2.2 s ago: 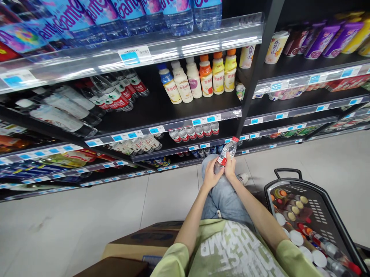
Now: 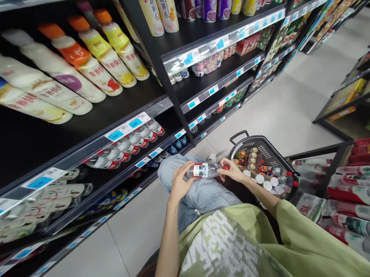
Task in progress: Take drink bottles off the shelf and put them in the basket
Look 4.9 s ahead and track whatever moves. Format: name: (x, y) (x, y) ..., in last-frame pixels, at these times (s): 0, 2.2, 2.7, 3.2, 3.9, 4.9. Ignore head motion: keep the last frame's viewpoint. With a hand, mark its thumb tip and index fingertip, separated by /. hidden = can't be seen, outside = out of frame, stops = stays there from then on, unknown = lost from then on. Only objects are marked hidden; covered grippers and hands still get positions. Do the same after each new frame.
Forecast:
left hand: (195, 174)/(194, 164) (183, 171)/(190, 165) (185, 173)/(191, 167) (186, 177)/(193, 173) (181, 192)/(186, 184) (181, 192)/(187, 188)

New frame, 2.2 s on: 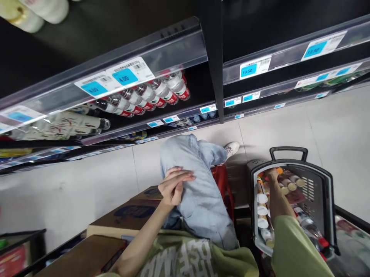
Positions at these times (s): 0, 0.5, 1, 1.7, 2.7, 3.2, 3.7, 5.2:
left hand: (181, 182)/(194, 177) (182, 186)/(194, 181) (182, 192)/(193, 188) (169, 200)/(179, 195) (171, 199)/(179, 199) (166, 184)/(171, 183) (144, 194)/(143, 195) unknown

